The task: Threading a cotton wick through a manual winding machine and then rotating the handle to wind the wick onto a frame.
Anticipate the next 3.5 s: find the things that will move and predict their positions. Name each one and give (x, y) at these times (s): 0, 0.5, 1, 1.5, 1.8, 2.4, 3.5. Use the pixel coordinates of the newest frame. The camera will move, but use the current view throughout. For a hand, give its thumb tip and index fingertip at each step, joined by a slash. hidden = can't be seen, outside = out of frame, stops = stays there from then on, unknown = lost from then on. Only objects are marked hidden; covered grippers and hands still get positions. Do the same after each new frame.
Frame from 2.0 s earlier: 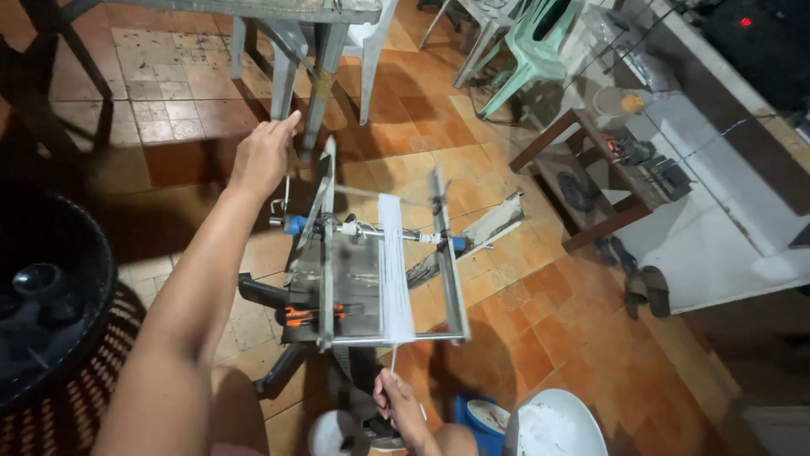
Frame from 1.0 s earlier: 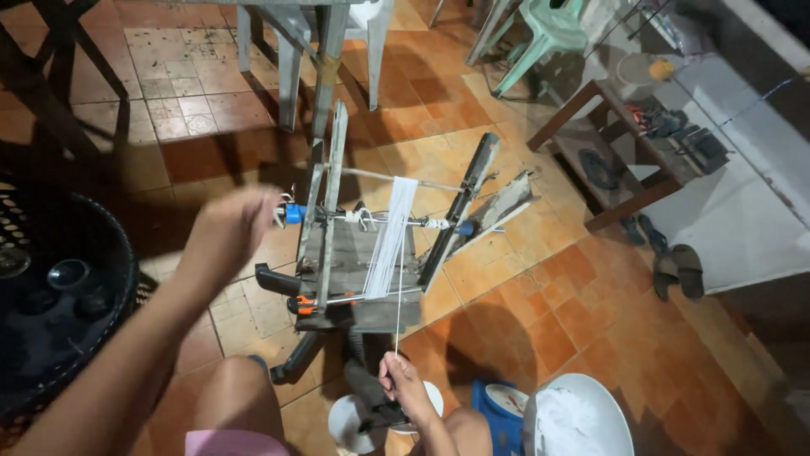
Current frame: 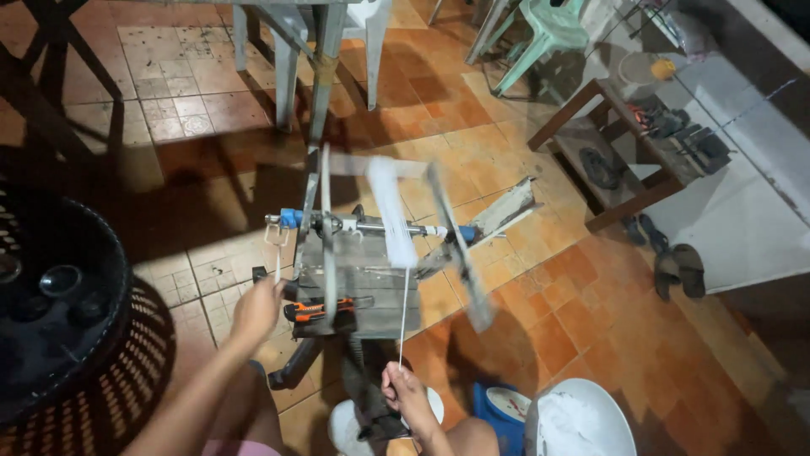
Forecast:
bent metal crank handle: (277, 253) (265, 193) (278, 192) (270, 251) (280, 212) (272, 211) hidden
rectangular metal winding frame: (390, 228) (415, 260) (395, 241) (378, 240) (397, 253) (407, 206) (383, 253)
white cotton wick: (391, 215) (411, 276) (399, 244) (372, 252) (392, 264) (393, 191) (379, 269)
left hand: (281, 284)/(281, 301) (245, 134)/(259, 122) (263, 157)/(285, 162) (274, 294)/(262, 311) (294, 172)/(294, 189) (266, 210)/(275, 202) (245, 243)/(246, 210)

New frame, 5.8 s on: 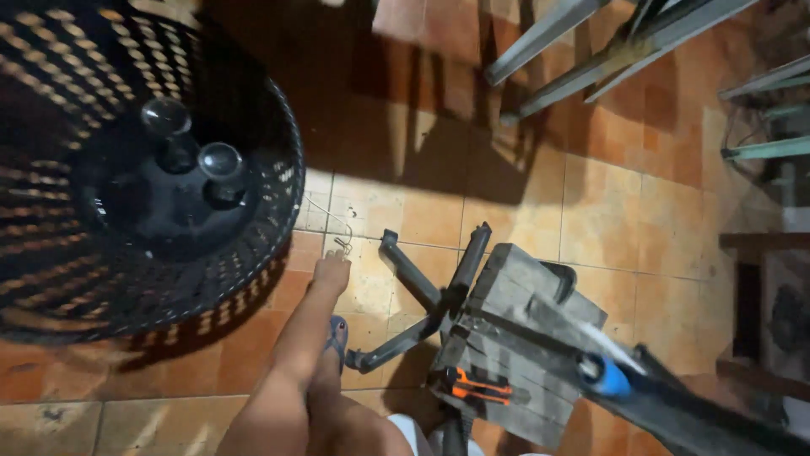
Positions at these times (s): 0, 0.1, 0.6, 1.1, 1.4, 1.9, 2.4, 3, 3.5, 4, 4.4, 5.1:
bent metal crank handle: (334, 225) (334, 225) (338, 227) (375, 272) (389, 286) (412, 220) (437, 222) (447, 196) (410, 216) (417, 180) (409, 178) (444, 170)
left hand: (348, 269)/(347, 267) (345, 264)/(344, 261) (348, 251)/(344, 252) (362, 279)/(357, 254) (366, 313)/(368, 300) (398, 238)/(410, 230) (426, 224)/(445, 220) (441, 189)/(464, 168) (395, 221)/(410, 226) (431, 199)/(433, 194) (428, 193)/(425, 192) (450, 190)/(445, 190)

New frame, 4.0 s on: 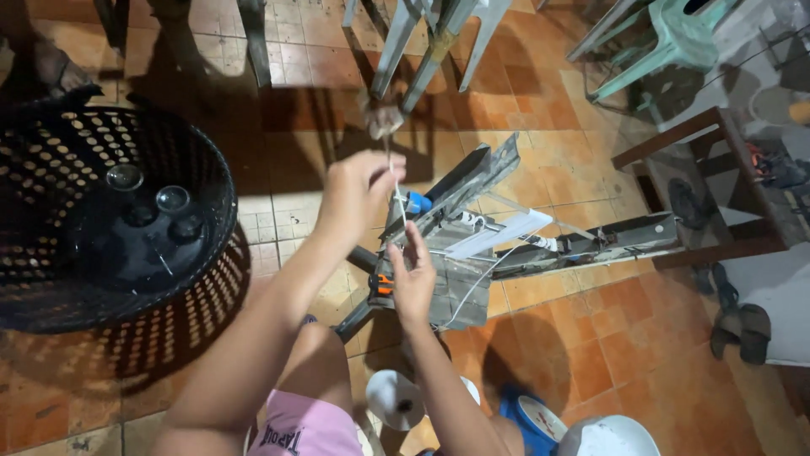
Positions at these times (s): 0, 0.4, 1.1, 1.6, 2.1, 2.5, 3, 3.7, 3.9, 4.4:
bent metal crank handle: (390, 158) (381, 156) (420, 146) (445, 149) (406, 160) (430, 169) (452, 153) (412, 140) (407, 149) (432, 153)
left hand: (404, 179)/(407, 174) (401, 173)/(398, 171) (425, 169)/(421, 169) (435, 169)/(430, 173) (408, 151)/(426, 144) (437, 164)/(428, 164) (441, 160)/(448, 153) (413, 135)/(413, 139) (419, 148)/(414, 145) (424, 168)/(418, 166)
right hand: (391, 246)/(409, 224) (403, 260)/(409, 244) (393, 261)/(395, 249) (398, 240)/(402, 227) (399, 249)/(404, 234) (411, 208)/(401, 208) (418, 209)/(408, 211) (430, 202)/(413, 211) stops

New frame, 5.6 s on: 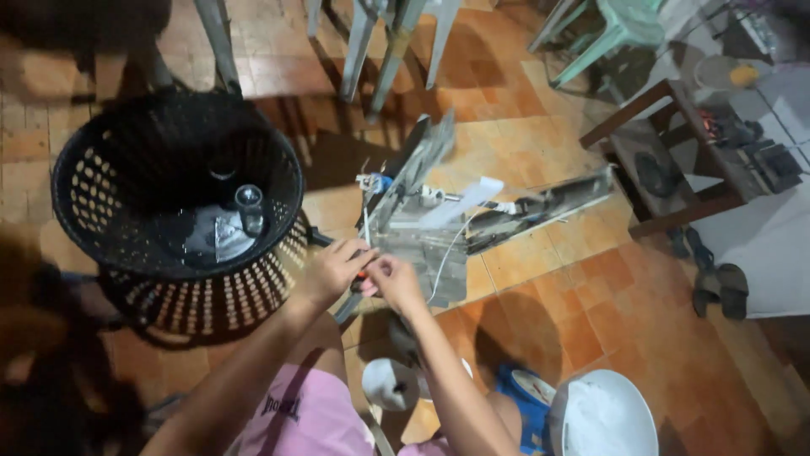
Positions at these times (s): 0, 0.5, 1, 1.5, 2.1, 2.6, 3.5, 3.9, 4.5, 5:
bent metal crank handle: (366, 213) (375, 210) (385, 131) (360, 153) (384, 190) (396, 131) (367, 207) (404, 181) (403, 132) (378, 151)
rectangular metal winding frame: (458, 203) (465, 207) (461, 217) (498, 209) (470, 208) (470, 217) (463, 195) (475, 206) (474, 218) (481, 212)
white cotton wick: (461, 204) (461, 204) (461, 204) (520, 210) (463, 213) (471, 224) (469, 185) (467, 217) (481, 229) (502, 214)
left hand: (365, 260)/(375, 251) (365, 240)/(374, 234) (389, 105)/(401, 97) (349, 140)/(356, 131) (387, 227)/(389, 217) (405, 89)/(412, 71) (358, 241)/(354, 229) (412, 180)/(421, 165) (410, 104)/(427, 90) (366, 124)/(386, 108)
right hand: (364, 269)/(363, 272) (436, 264)/(473, 264) (456, 281)/(486, 278) (499, 281)/(490, 278) (477, 280)/(462, 287) (477, 279)/(465, 288) (496, 271)/(481, 280) (498, 277)/(483, 286) (490, 294)/(478, 310) (486, 286)/(472, 298)

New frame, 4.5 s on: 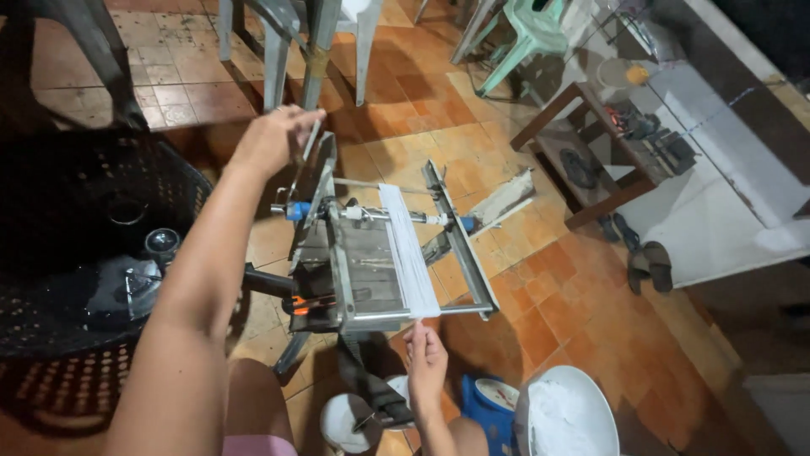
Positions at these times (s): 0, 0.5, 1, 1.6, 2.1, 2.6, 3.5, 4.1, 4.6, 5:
bent metal crank handle: (301, 162) (287, 183) (278, 246) (298, 168) (281, 176) (280, 240) (282, 173) (283, 242) (318, 149) (282, 160)
rectangular metal winding frame: (402, 241) (410, 230) (410, 220) (409, 236) (412, 235) (402, 227) (407, 235) (406, 217) (431, 200) (409, 229)
white cotton wick: (409, 253) (420, 229) (412, 219) (404, 247) (427, 236) (403, 230) (418, 245) (413, 219) (421, 221) (434, 219)
left hand: (304, 132)/(321, 115) (269, 155)/(290, 136) (265, 305)/(267, 278) (299, 130)/(306, 125) (269, 163)/(282, 144) (257, 287)/(264, 266) (278, 128)/(285, 129) (269, 293)/(266, 276) (326, 109)/(322, 103) (265, 150)/(288, 129)
right hand: (420, 326)/(409, 345) (416, 317)/(402, 333) (413, 321)/(402, 337) (411, 334)/(403, 351) (410, 344)/(398, 360) (421, 335)/(411, 352) (415, 347)/(407, 358) (428, 321)/(419, 339) (430, 309)/(423, 327) (436, 334)/(423, 347)

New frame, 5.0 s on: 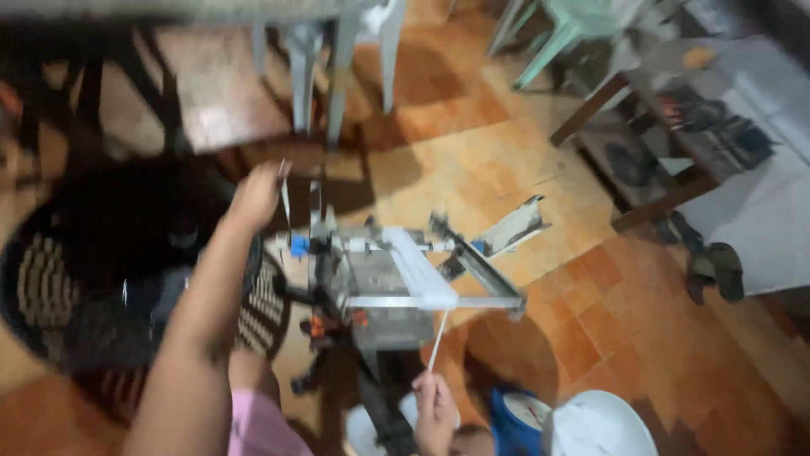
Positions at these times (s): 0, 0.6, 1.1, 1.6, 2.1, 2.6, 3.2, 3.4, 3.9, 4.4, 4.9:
bent metal crank handle: (286, 205) (285, 290) (277, 219) (282, 231) (276, 288) (276, 260) (280, 232) (277, 255) (278, 276) (281, 224) (280, 237)
rectangular metal winding frame: (411, 263) (396, 273) (393, 283) (420, 247) (393, 270) (382, 294) (418, 244) (403, 237) (392, 290) (395, 288) (417, 233)
white cotton wick: (420, 269) (398, 270) (401, 289) (431, 258) (389, 278) (390, 290) (427, 252) (396, 234) (394, 290) (402, 297) (416, 236)
left hand: (269, 197)/(290, 175) (272, 346)/(275, 314) (272, 175)/(275, 163) (264, 212)/(275, 199) (255, 345)/(259, 314) (284, 228)/(291, 217) (260, 211)/(268, 212) (272, 262)/(263, 261) (264, 313)/(282, 304) (279, 177)/(285, 172) (254, 243)/(258, 243)
right hand: (431, 379)/(418, 390) (426, 359)/(416, 375) (403, 360)/(394, 376) (421, 373)/(406, 387) (412, 370)/(403, 388) (404, 377)/(397, 394) (409, 384)/(397, 395) (409, 383)/(397, 397) (399, 379)/(390, 397) (393, 396)/(385, 416) (408, 390)/(398, 403)

